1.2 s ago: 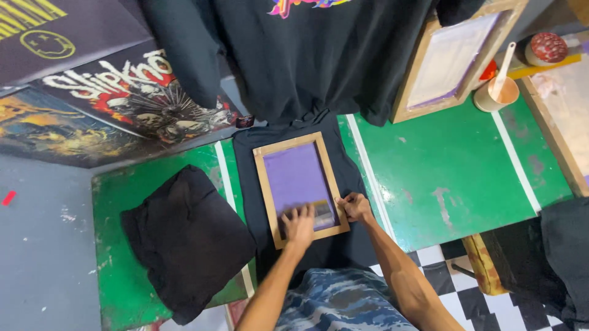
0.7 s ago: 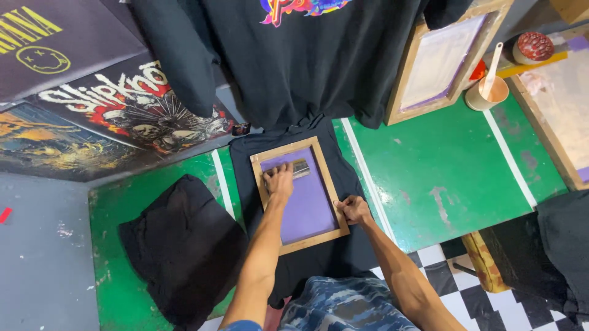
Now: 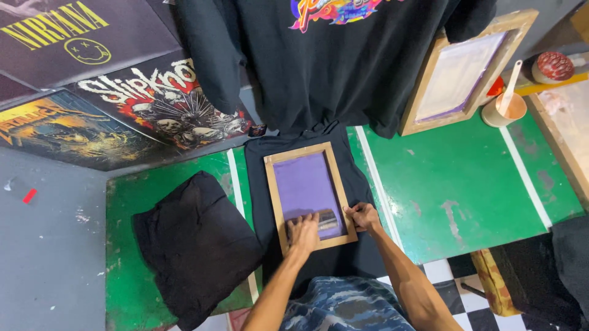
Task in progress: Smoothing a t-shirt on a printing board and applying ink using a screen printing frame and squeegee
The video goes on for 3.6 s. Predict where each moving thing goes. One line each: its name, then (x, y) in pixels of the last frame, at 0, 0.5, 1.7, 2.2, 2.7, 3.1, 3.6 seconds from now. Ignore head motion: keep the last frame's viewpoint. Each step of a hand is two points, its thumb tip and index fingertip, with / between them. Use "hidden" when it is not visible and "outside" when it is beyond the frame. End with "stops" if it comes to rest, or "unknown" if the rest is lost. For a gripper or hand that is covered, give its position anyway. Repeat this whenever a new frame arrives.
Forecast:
wooden printing frame with purple screen: (309, 199) (312, 195) (308, 198) (308, 197) (308, 199) (327, 200) (411, 203)
gray squeegee with yellow blade: (315, 222) (305, 177) (300, 178) (301, 180) (301, 181) (320, 179) (406, 181)
left hand: (313, 230)/(317, 212) (303, 185)/(307, 173) (306, 199)/(302, 176) (296, 235)/(292, 228) (286, 230)/(278, 225) (304, 237)/(293, 230) (385, 240)/(372, 233)
right hand: (346, 209)/(351, 213) (349, 208)/(353, 212) (345, 209)/(350, 213) (338, 214)/(352, 212) (344, 221)/(351, 212) (368, 235)/(373, 223) (462, 233)/(468, 235)

